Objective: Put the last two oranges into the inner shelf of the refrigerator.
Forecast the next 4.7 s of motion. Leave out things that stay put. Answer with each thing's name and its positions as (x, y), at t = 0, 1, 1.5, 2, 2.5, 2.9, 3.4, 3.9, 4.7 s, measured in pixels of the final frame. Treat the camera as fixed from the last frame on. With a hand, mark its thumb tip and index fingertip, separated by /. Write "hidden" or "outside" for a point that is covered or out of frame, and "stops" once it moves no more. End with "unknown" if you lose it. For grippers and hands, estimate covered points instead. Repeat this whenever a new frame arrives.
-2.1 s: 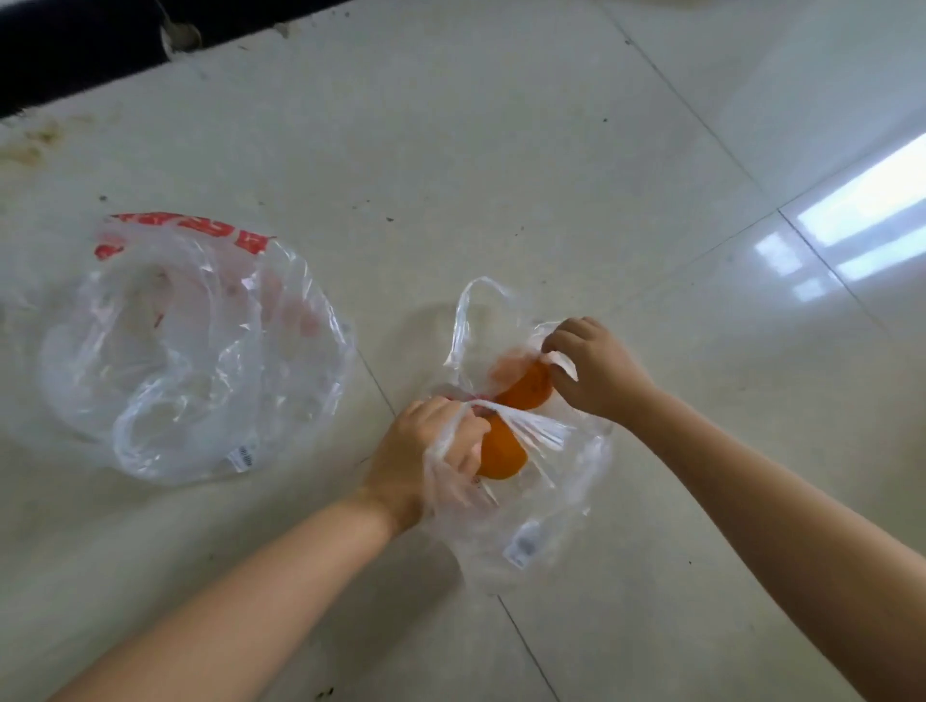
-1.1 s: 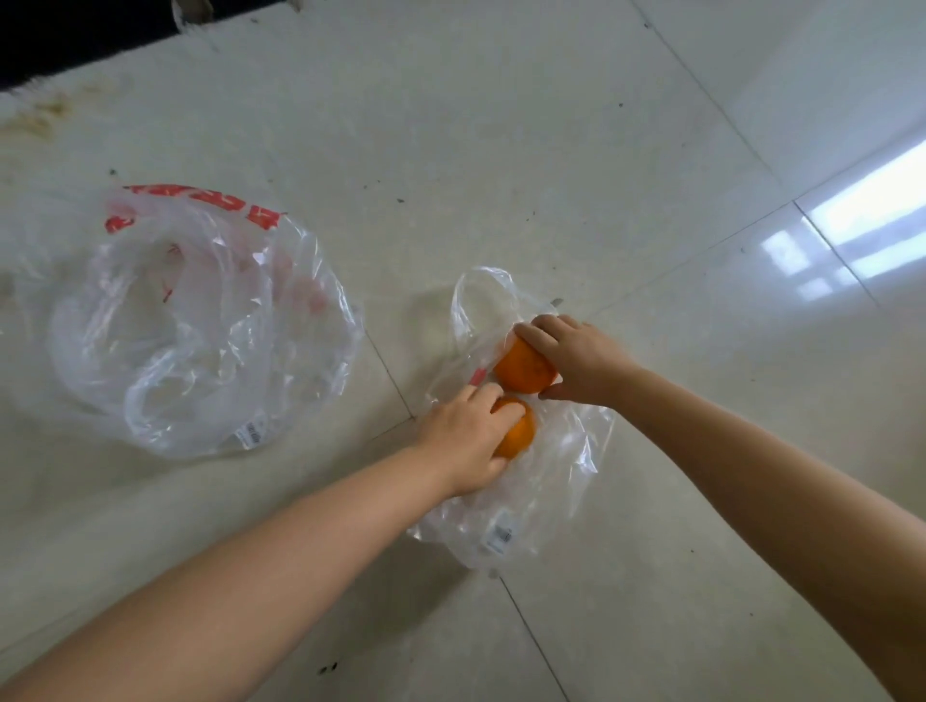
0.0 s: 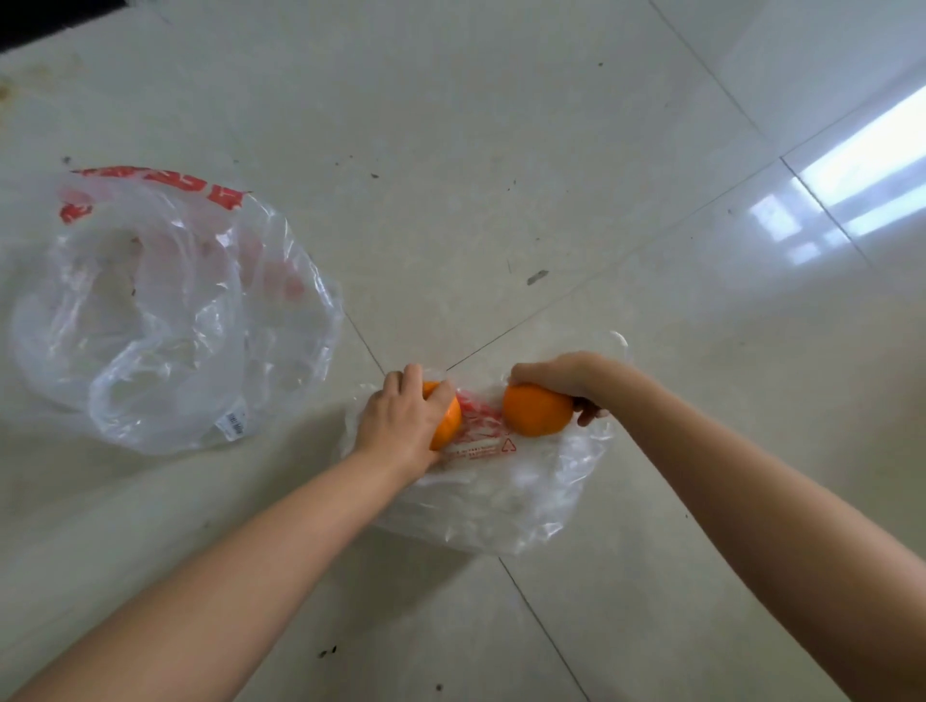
smaller orange: (435, 414) (520, 42) hidden hidden hidden hidden hidden hidden hidden
larger orange: (537, 407) outside hidden hidden hidden hidden hidden hidden hidden
small clear plastic bag with red print: (480, 470) (484, 505) (484, 505) hidden hidden hidden hidden hidden hidden
left hand: (446, 437)/(450, 367) (612, 179)/outside unknown
right hand: (510, 371)/(548, 392) (757, 289)/outside unknown

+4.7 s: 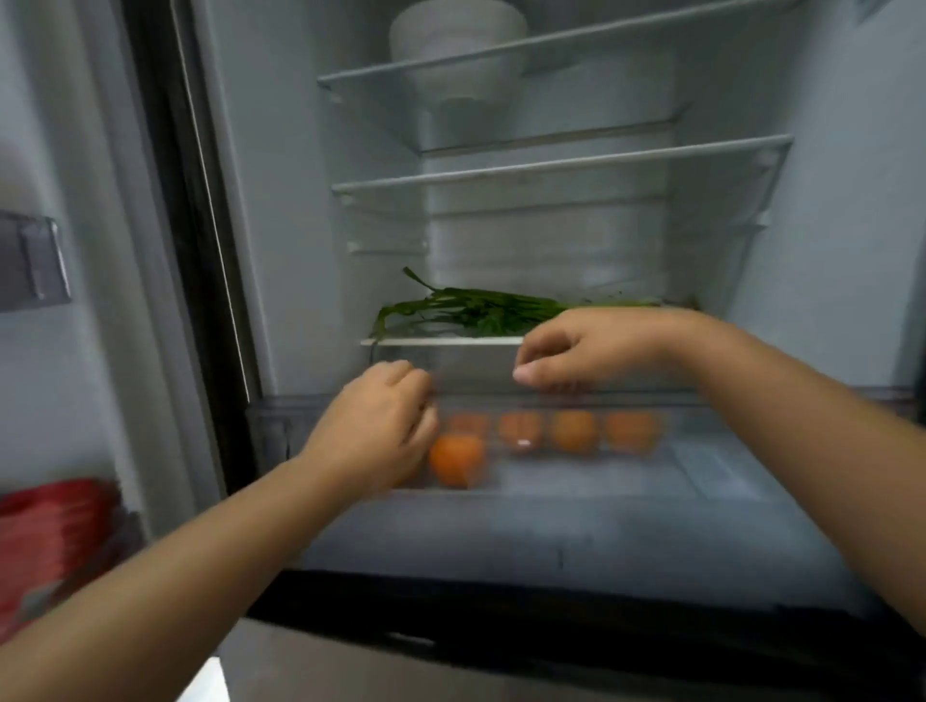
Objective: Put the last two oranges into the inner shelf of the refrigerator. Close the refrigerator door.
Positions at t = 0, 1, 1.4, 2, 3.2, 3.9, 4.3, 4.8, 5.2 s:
clear refrigerator drawer: (579, 495) (545, 415) (522, 406) (511, 386) (511, 386) (511, 386) hidden hidden hidden
left refrigerator door: (72, 318) (72, 318) (72, 318) (72, 318) (72, 318) outside (141, 408) (276, 244) (286, 291)
left hand: (447, 409)/(423, 406) (459, 390)/(459, 369) (461, 358)/(470, 335) outside unknown
right hand: (503, 383)/(508, 389) (560, 370)/(566, 344) (575, 395)/(572, 364) unknown

